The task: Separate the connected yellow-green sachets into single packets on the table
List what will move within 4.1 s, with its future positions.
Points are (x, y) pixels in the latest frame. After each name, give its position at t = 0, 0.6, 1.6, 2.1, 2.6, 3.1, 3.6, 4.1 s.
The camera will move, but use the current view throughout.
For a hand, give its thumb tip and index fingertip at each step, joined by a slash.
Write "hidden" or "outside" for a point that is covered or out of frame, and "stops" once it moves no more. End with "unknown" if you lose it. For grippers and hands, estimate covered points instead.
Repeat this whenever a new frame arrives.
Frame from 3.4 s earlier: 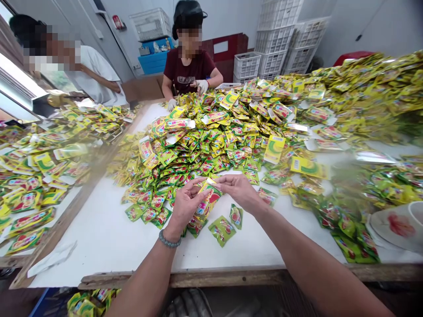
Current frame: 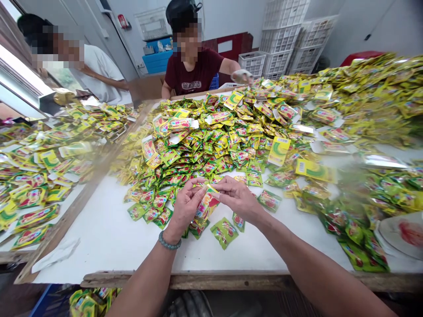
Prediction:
yellow-green carton: (208, 203) (206, 201) (209, 206) (147, 214) hidden hidden hidden hidden
yellow-green carton: (279, 151) (279, 151) (279, 151) (235, 161) (154, 203) (149, 193) (152, 200) (168, 204)
small green sachet: hidden hidden hidden hidden hidden (189, 184) (196, 183) (203, 182)
left hand: (208, 188)/(207, 182) (207, 187)/(205, 181) (215, 190)/(212, 185) (146, 202)/(149, 194) (100, 239)/(87, 217) (174, 188)/(175, 176) (178, 195)/(179, 185) (185, 200)/(188, 188)
right hand: (213, 193)/(206, 188) (210, 191)/(203, 182) (292, 137)/(300, 138) (235, 166)/(240, 162) (183, 193)/(184, 181) (187, 178)/(186, 174) unknown

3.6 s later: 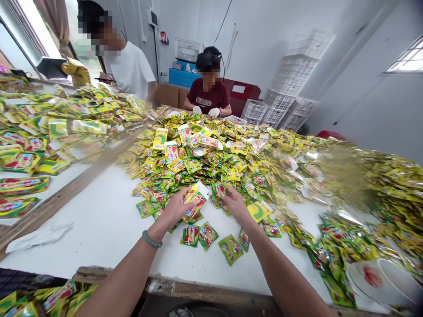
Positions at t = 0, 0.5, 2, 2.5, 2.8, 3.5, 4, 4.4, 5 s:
yellow-green carton: (195, 199) (206, 207) (216, 214) (211, 206) (208, 205) (205, 208) (205, 208) (215, 212) (216, 214)
small green sachet: (218, 195) (223, 196) (220, 204) hidden hidden hidden hidden hidden hidden
small yellow sachet: hidden hidden hidden (234, 169) (226, 185) (217, 209) (228, 195) (220, 204) (217, 202)
left hand: (202, 201)/(198, 192) (207, 208)/(204, 197) (213, 209)/(213, 203) (210, 200)/(206, 191) (210, 200)/(204, 192) (207, 202)/(201, 194) (205, 202)/(199, 193) (212, 208)/(209, 197) (214, 212)/(212, 199)

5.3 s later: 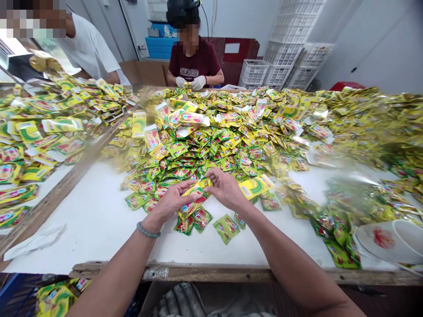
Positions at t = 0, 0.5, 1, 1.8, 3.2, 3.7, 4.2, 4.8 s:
yellow-green carton: (194, 199) (192, 195) (188, 185) (191, 196) hidden hidden hidden hidden
yellow-green carton: (255, 187) (255, 187) (255, 187) (255, 187) (222, 193) (215, 192) (196, 193) (200, 203)
small yellow sachet: hidden hidden hidden hidden hidden (286, 184) (229, 183) (223, 179)
left hand: (201, 196)/(201, 182) (200, 193)/(198, 178) (191, 178)/(183, 168) (198, 187)/(190, 176) unknown
right hand: (206, 187)/(208, 179) (203, 185)/(201, 177) (201, 180)/(203, 171) (197, 185)/(198, 184) (227, 197)/(220, 192) (282, 182)/(289, 176) (229, 177)/(230, 172) (224, 180)/(230, 176)

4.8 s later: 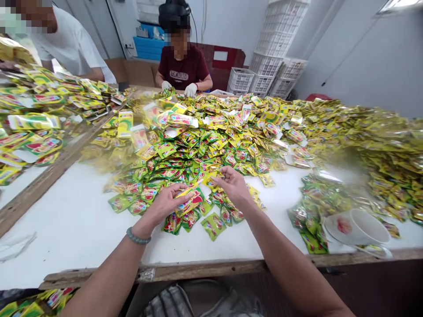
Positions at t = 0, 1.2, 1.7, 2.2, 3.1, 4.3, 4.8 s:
yellow-green carton: (188, 199) (185, 194) (189, 201) (191, 202) (190, 189) (192, 201) (187, 201)
left hand: (195, 195)/(193, 190) (186, 191)/(184, 182) (194, 196)/(194, 187) (198, 196)/(196, 186) (195, 189)/(189, 174) (198, 192)/(194, 181) (192, 188)/(191, 182)
right hand: (212, 178)/(218, 175) (207, 190)/(219, 195) (205, 189)/(222, 192) (203, 186)/(209, 192) (201, 187)/(207, 176) (202, 188)/(201, 187) (203, 193)/(193, 189)

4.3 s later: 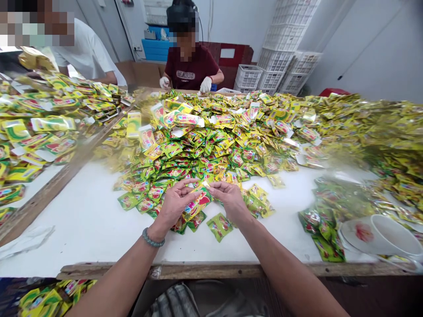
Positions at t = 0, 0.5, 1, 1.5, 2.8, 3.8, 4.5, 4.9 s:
yellow-green carton: (197, 202) (192, 202) (184, 211) hidden hidden hidden hidden hidden
yellow-green carton: (189, 120) (189, 120) (189, 120) (189, 120) (189, 120) (189, 120) (189, 131) (193, 175)
small yellow sachet: hidden hidden hidden hidden (214, 186) (224, 177) (216, 182) (221, 175)
left hand: (203, 192)/(199, 181) (196, 188)/(195, 181) (192, 195)/(189, 183) (132, 225)/(122, 227) (212, 186)/(202, 183) (205, 171)/(199, 167) (175, 140)/(164, 123) (193, 181)/(189, 177)
right hand: (207, 188)/(206, 187) (208, 193)/(197, 189) (194, 204)/(187, 191) (218, 184)/(214, 174) (216, 187)/(222, 186) (222, 176)/(222, 178) (216, 179)/(215, 182) (221, 174)/(220, 177)

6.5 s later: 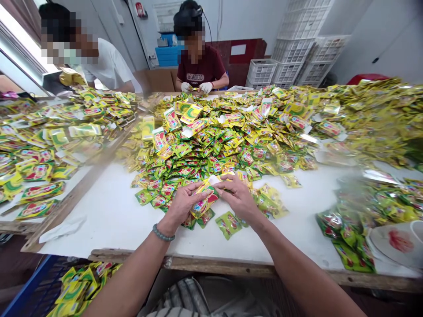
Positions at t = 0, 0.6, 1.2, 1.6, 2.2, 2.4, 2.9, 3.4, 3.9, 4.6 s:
yellow-green carton: (206, 195) (206, 194) (204, 203) (204, 204) (205, 201) (203, 201) (197, 203) hidden hidden hidden
yellow-green carton: hidden (222, 180) (222, 180) (222, 180) (222, 180) (222, 180) (222, 180) (204, 183) (204, 188) (203, 197)
small yellow sachet: hidden hidden hidden hidden hidden hidden hidden hidden (233, 182) (219, 184)
left hand: (212, 192)/(210, 183) (209, 188)/(204, 177) (209, 188)/(202, 181) (205, 189)/(200, 182) (207, 189)/(204, 182) (205, 188)/(202, 182) (199, 186)/(195, 180) (162, 216)/(157, 192) (207, 187)/(205, 183) (207, 191)/(208, 184)
right hand: (216, 190)/(210, 190) (212, 187)/(211, 191) (210, 190)/(208, 189) (211, 194)/(206, 185) (215, 189)/(209, 188) (213, 190)/(205, 187) (208, 193)/(200, 188) (217, 189)/(208, 184) (247, 183)/(239, 179) (220, 182)/(226, 186)

